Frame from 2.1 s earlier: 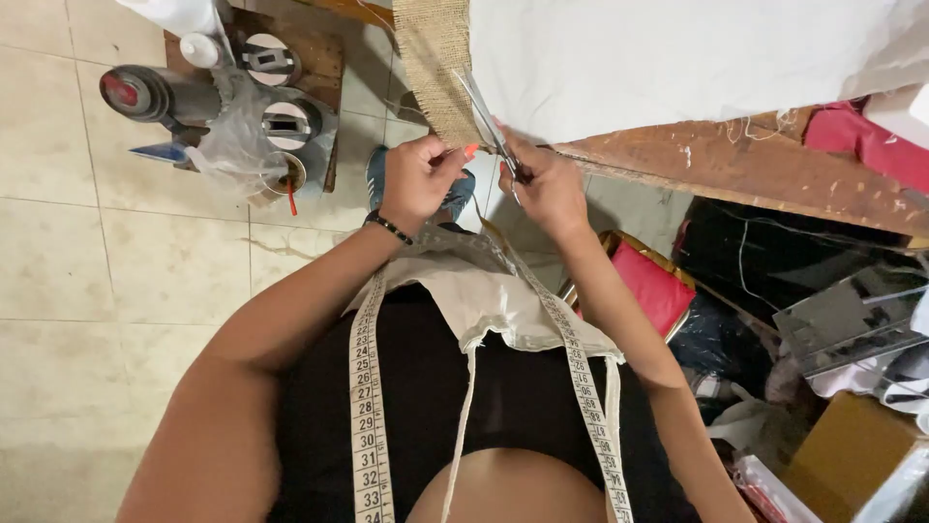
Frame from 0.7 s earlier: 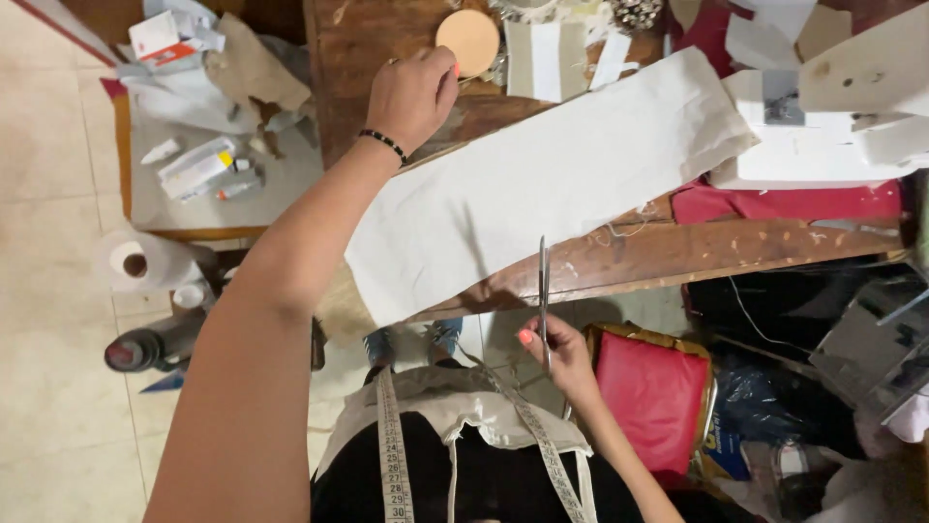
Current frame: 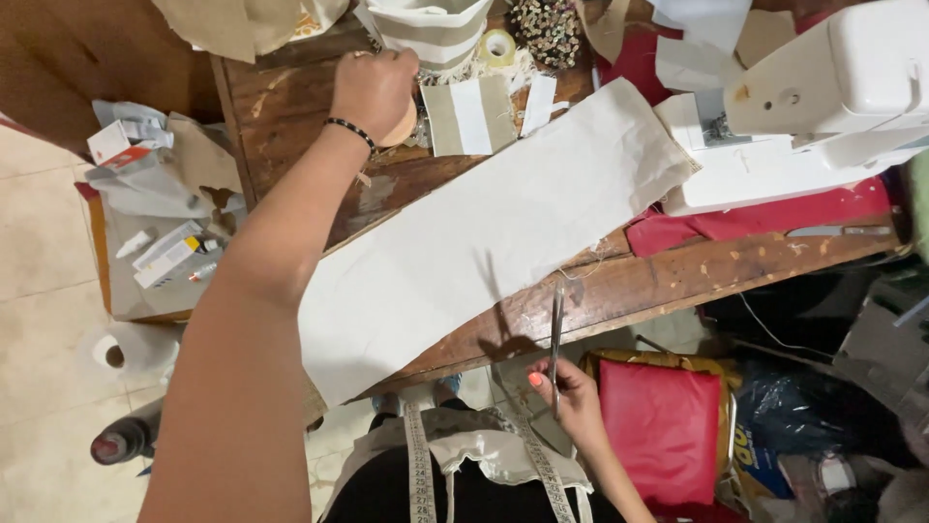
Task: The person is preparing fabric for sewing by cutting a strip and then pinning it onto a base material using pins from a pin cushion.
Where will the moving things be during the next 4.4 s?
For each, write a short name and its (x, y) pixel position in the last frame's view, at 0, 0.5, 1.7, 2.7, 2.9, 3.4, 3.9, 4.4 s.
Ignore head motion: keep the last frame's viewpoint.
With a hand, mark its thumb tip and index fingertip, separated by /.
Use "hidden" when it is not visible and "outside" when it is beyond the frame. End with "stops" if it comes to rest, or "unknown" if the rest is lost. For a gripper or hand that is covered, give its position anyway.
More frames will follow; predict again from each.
metal scissors: (556, 346) (554, 341) (575, 308) (374, 450) (380, 436) (359, 422) (379, 422) (353, 407)
long white fabric strip with burlap backing: (491, 237) (491, 237) (491, 237) (475, 233) stops
small rectangular burlap piece: (312, 395) (312, 395) hidden (265, 348) stops
left hand: (394, 62)/(402, 79) (316, 69)/(313, 77) unknown
right hand: (532, 378)/(532, 377) (530, 375)/(531, 370) (547, 330)/(547, 332) (375, 491)/(393, 491) (378, 474)/(392, 474) (356, 461)/(370, 466) (376, 459)/(389, 470) (352, 441)/(363, 452)

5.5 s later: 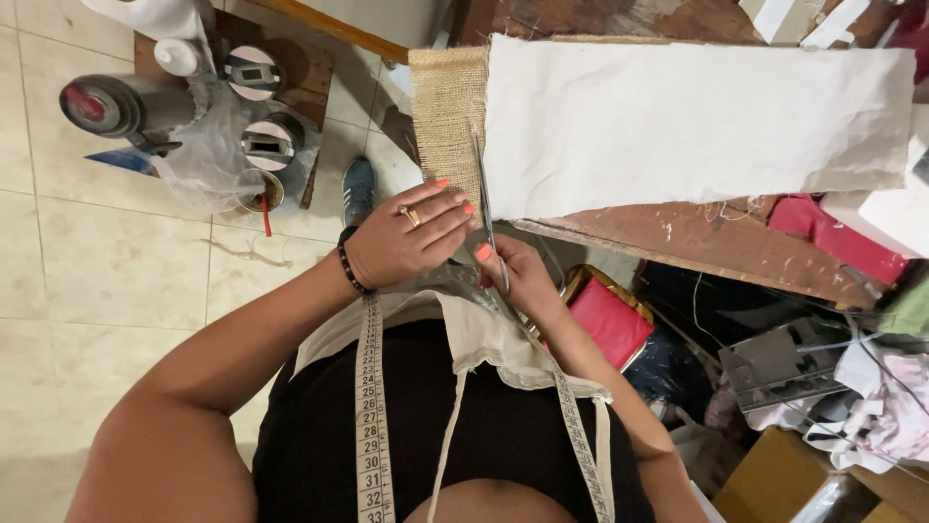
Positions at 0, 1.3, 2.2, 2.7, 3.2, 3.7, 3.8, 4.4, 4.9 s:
metal scissors: (486, 215) (496, 151) (494, 122) (492, 106) (491, 106) (490, 110) (487, 112) (623, 211) (793, 185)
small rectangular burlap piece: (447, 125) (455, 131) (449, 122) (451, 122) (450, 123) (450, 122) (436, 133) (520, 172) hidden
left hand: (467, 227)/(475, 211) (471, 237)/(476, 229) (464, 235)/(472, 226) (466, 236)/(474, 227) (468, 232)/(472, 227) (468, 232)/(473, 227) (471, 236)/(475, 228) (501, 144)/(516, 124) (754, 60)/outside
right hand: (474, 246)/(480, 271) (484, 173)/(487, 216) (480, 141)/(484, 185) (480, 125)/(484, 174) (479, 127)/(483, 175) (476, 131)/(485, 178) (472, 136)/(486, 182) (606, 239)/(590, 240) (757, 203)/(768, 199)

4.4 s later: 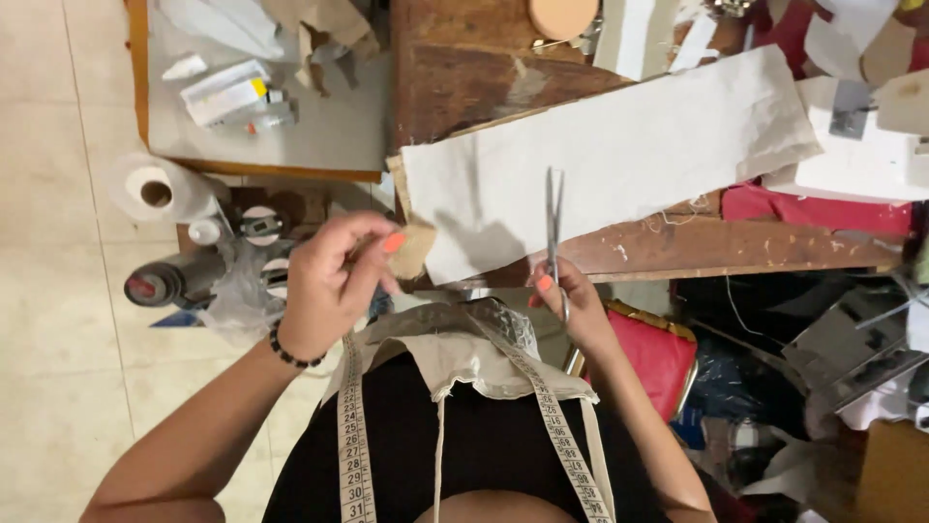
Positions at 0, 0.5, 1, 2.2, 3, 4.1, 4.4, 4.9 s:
metal scissors: (553, 247) (733, 174) (655, 155) (704, 96) (734, 105) stops
long white fabric strip with burlap backing: (610, 163) (610, 163) (582, 175) (552, 192) (539, 191) (538, 192) stops
left hand: (389, 236)/(396, 220) (582, 112)/(585, 57) (537, 220)/(530, 170) (512, 186)/(501, 136) (352, 157)/(321, 128) (351, 155)/(332, 143) (356, 153)/(341, 157) (347, 151)/(337, 152)
right hand: (535, 275)/(530, 279) (681, 204)/(692, 197) (651, 193)/(674, 154) (718, 126)/(725, 103) (550, 191)/(555, 145) (723, 212)/(739, 205) (723, 211)/(740, 210) (715, 210)/(729, 212)

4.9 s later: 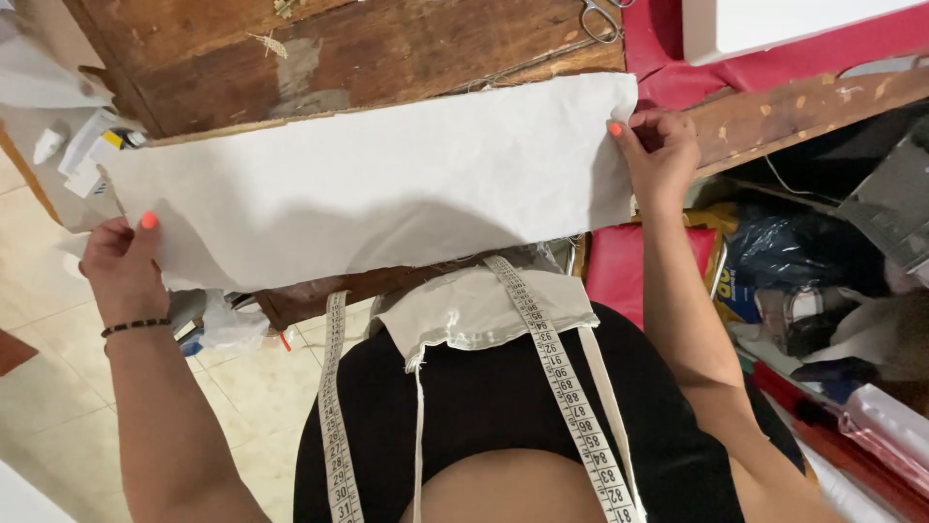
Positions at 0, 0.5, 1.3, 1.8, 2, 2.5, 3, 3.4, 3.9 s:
long white fabric strip with burlap backing: (385, 186) (377, 188) (390, 182) (383, 179) (372, 174) (389, 168) stops
left hand: (148, 218)/(136, 225) (134, 219)/(126, 231) (147, 213)/(127, 214) (115, 219)/(120, 233) (112, 210)/(102, 224) (440, 165)/(414, 114) (294, 167)/(218, 118) (452, 205)/(430, 153) (426, 236)/(391, 173)
right hand: (615, 125)/(632, 124) (609, 130)/(630, 123) (604, 118)/(635, 119) (626, 76)/(641, 81) (618, 78)/(637, 82) (392, 212)/(386, 122) (528, 109)/(577, 36) (412, 222)/(414, 138) (554, 156)/(591, 105)

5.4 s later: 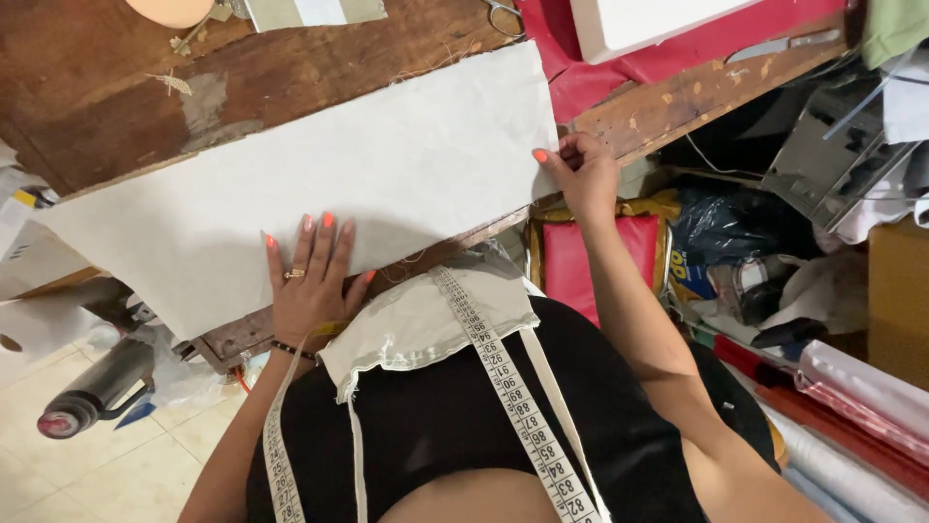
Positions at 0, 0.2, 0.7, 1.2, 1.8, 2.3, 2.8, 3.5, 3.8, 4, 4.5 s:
metal scissors: (502, 15) (502, 15) (502, 15) outside (504, 91) (563, 255) (568, 279) (573, 306) (615, 272) (574, 285) (529, 297)
long white fabric strip with burlap backing: (322, 186) (316, 195) (316, 195) (324, 203) (241, 144) (287, 129) (333, 168) (435, 196) (456, 205) (456, 208) (460, 227)
left hand: (371, 270)/(354, 225) (371, 263)/(347, 216) (267, 204)/(208, 157) (174, 213)/(123, 193) (134, 110)/(85, 75) (304, 135)/(289, 66) (427, 261)/(419, 197) (481, 269)/(476, 281) (486, 280)/(484, 277) (470, 286)/(469, 279) (460, 292)/(449, 287)
right hand: (540, 152)/(559, 151) (531, 149)/(552, 129) (449, 129)/(467, 64) (479, 11)/outside (487, 132)/(507, 82) (546, 254)/(540, 240) (559, 333)/(538, 319) (636, 364)/(612, 328) (631, 323)/(617, 292) (594, 328)/(576, 307) (554, 335)/(542, 321)

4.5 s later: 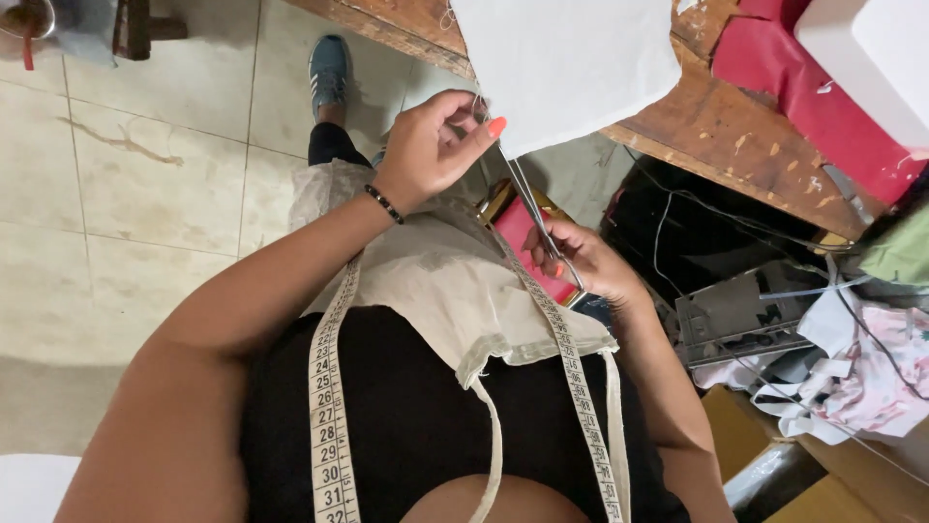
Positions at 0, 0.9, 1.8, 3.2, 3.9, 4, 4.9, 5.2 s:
metal scissors: (537, 215) (512, 170) (509, 152) (513, 158) (504, 124) (512, 132) (484, 64) (506, 73)
long white fabric strip with burlap backing: (566, 58) (566, 60) (564, 35) outside outside outside outside outside
left hand: (500, 132)/(480, 122) (472, 129)/(476, 136) (466, 123)/(471, 128) (455, 76)/(465, 87) (440, 101)/(435, 104) (447, 88)/(434, 61) outside/(423, 6) outside
right hand: (548, 267)/(527, 250) (506, 216)/(506, 210) (505, 206)/(506, 196) (513, 232)/(513, 214) (499, 190)/(510, 186) (513, 191)/(508, 178) (485, 128)/(508, 141) (519, 137)/(523, 162)

